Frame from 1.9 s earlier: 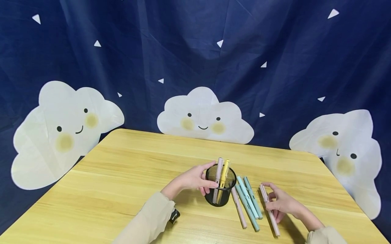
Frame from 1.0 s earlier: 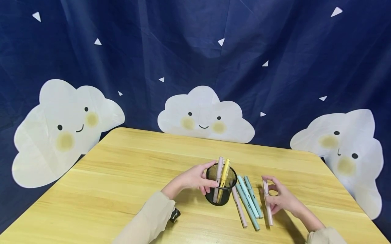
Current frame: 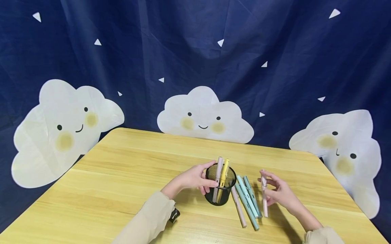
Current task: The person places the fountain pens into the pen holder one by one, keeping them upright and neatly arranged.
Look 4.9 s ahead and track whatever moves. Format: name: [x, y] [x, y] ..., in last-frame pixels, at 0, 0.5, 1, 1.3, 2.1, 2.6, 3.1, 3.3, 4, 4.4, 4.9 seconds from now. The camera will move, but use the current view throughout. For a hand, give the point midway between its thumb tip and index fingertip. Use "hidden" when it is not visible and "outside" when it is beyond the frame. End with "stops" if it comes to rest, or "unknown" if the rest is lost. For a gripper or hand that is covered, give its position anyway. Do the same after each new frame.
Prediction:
pale pink fountain pen: [264, 194] [262, 190] [259, 184] [255, 180] [250, 170] [249, 167] [248, 164] [245, 163] [237, 167] [233, 170] [230, 174]
right hand: [261, 184] [260, 182] [257, 176] [254, 173] [251, 164] [251, 160] [250, 157] [249, 156] [243, 155] [236, 158] [233, 162]

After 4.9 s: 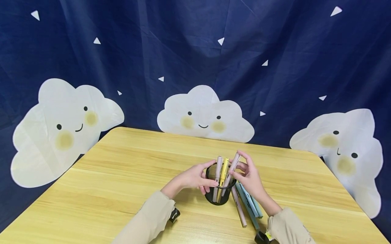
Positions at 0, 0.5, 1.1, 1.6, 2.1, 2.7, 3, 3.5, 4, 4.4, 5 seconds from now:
right hand: [233, 162] [229, 166] [239, 165] [244, 173] [246, 175] [248, 178] [247, 178] [248, 179] [248, 180] stops

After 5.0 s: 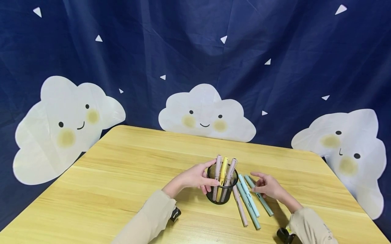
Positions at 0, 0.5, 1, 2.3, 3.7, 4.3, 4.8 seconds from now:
teal fountain pen: [259, 195] [259, 196] [260, 196] [262, 193] [259, 183] [257, 176] [254, 171]
right hand: [250, 182] [251, 184] [251, 183] [255, 184] [254, 174] [254, 165] [254, 160]

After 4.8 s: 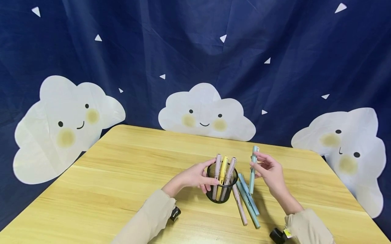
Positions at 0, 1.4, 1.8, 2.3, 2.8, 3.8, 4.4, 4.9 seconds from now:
teal fountain pen: [254, 170] [245, 164] [244, 164] [241, 166] [238, 169] [230, 177] stops
right hand: [254, 159] [252, 155] [254, 154] [249, 156] [242, 157] [236, 163] [234, 164] [241, 163]

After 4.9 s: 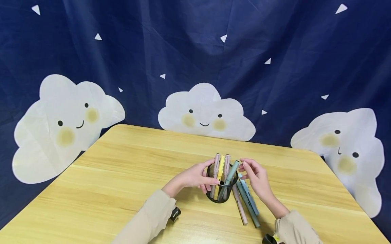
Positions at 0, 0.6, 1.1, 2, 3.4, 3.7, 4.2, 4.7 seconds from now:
right hand: [241, 162] [244, 167] [245, 170] [243, 177] [242, 180] [243, 180] [246, 181] [248, 181]

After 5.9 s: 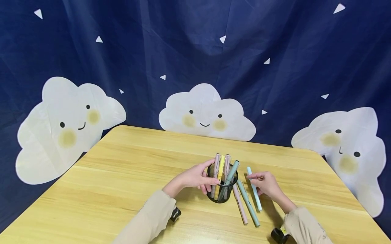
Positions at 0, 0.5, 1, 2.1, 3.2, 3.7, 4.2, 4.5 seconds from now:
light blue fountain pen: [254, 188] [255, 185] [254, 180] [255, 177] [246, 172] [246, 170] stops
right hand: [249, 180] [251, 177] [251, 170] [253, 167] [247, 164] [248, 162] [249, 160] [250, 159]

